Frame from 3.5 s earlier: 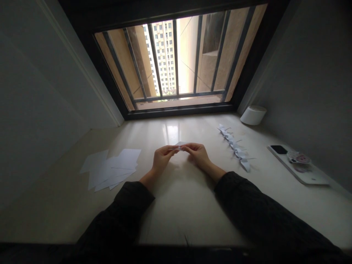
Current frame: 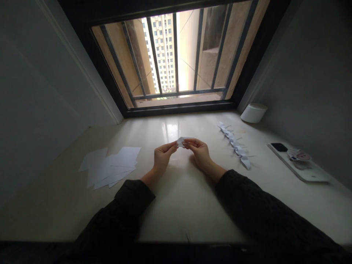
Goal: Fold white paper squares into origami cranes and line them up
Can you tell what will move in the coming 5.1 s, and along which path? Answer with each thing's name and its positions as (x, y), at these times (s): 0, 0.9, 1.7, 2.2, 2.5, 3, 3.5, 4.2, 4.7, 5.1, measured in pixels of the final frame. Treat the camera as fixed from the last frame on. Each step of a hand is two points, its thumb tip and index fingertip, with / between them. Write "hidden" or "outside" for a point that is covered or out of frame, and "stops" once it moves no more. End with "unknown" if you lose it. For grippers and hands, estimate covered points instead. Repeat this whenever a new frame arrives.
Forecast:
left hand: (177, 147)/(176, 142) (179, 147)/(176, 139) (182, 150)/(178, 139) (181, 149)/(178, 141) (177, 147)/(166, 134) (176, 147)/(178, 141) (179, 148)/(180, 144) (176, 146)/(177, 145) stops
right hand: (185, 144)/(185, 141) (184, 144)/(184, 141) (190, 140)/(188, 137) (184, 147)/(179, 141) (180, 150)/(178, 145) (180, 151)/(178, 144) (182, 148)/(180, 145) (182, 146)/(182, 145) (182, 146)/(182, 145) (183, 146)/(183, 142)

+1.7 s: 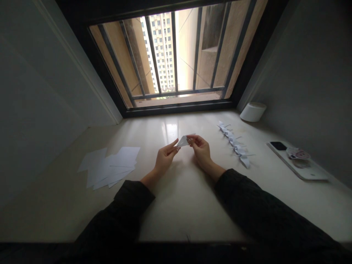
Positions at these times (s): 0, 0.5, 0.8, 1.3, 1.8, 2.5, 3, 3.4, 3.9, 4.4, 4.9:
partly folded white paper crane: (183, 142) (180, 147) (175, 142) (179, 147) (178, 144) stops
left hand: (181, 150)/(178, 139) (180, 149)/(177, 140) (176, 147)/(165, 134) (175, 146)/(177, 141) (179, 148)/(179, 143) (176, 146)/(176, 145) (177, 146)/(176, 145) (176, 146)/(175, 145) stops
right hand: (189, 139)/(188, 137) (184, 146)/(179, 140) (179, 149)/(178, 144) (179, 151)/(178, 144) (181, 147)/(180, 144) (182, 146)/(181, 145) (182, 145)/(181, 145) (182, 146)/(183, 142) (183, 145)/(183, 142) (183, 145)/(184, 142) (184, 145)/(186, 143)

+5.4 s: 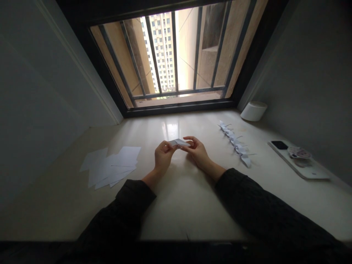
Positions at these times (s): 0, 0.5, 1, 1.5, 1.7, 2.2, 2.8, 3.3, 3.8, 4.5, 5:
left hand: (178, 146)/(171, 149) (176, 144)/(167, 148) (174, 145)/(170, 145) (178, 147)/(169, 133) (178, 147)/(175, 137) (178, 147)/(178, 143) (177, 146)/(177, 144) (177, 146)/(176, 142) (177, 145)/(176, 142) (177, 146)/(177, 142) (177, 145)/(174, 144)

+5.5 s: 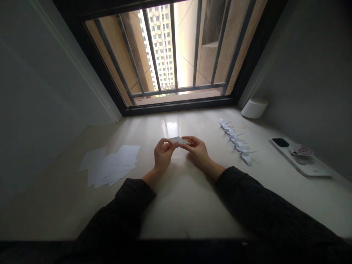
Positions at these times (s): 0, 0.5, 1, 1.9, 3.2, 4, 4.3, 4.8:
left hand: (178, 144)/(172, 145) (173, 141)/(167, 144) (180, 148)/(174, 139) (176, 143)/(176, 141) (178, 145)/(178, 142) (175, 143)/(174, 139) stops

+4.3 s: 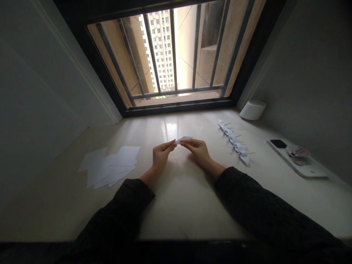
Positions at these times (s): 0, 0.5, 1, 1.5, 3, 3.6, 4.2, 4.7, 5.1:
left hand: (176, 145)/(175, 140) (177, 146)/(176, 141) (179, 148)/(179, 144) (177, 145)/(176, 143) (177, 145)/(176, 140) (178, 145)/(176, 140) (179, 146)/(180, 147) stops
right hand: (182, 144)/(181, 141) (183, 143)/(182, 141) (182, 145)/(181, 143) (183, 144)/(182, 141) (183, 143)/(184, 140) (184, 142)/(188, 142) stops

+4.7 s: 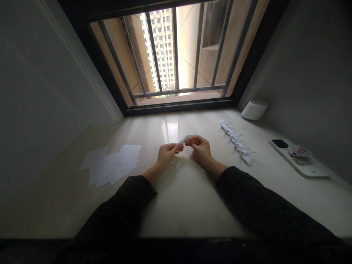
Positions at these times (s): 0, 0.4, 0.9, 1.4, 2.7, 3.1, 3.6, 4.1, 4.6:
partly folded white paper crane: (184, 140) (184, 140) (186, 138) (187, 138) (177, 140) (177, 140) (176, 140) stops
left hand: (182, 144)/(183, 146) (182, 145)/(183, 147) (181, 143)/(183, 145) (181, 143)/(183, 145) (179, 144)/(181, 142) stops
right hand: (187, 141)/(190, 141) (187, 141)/(190, 142) (189, 139)/(192, 139) (189, 138)/(192, 137) (182, 146)/(180, 145) stops

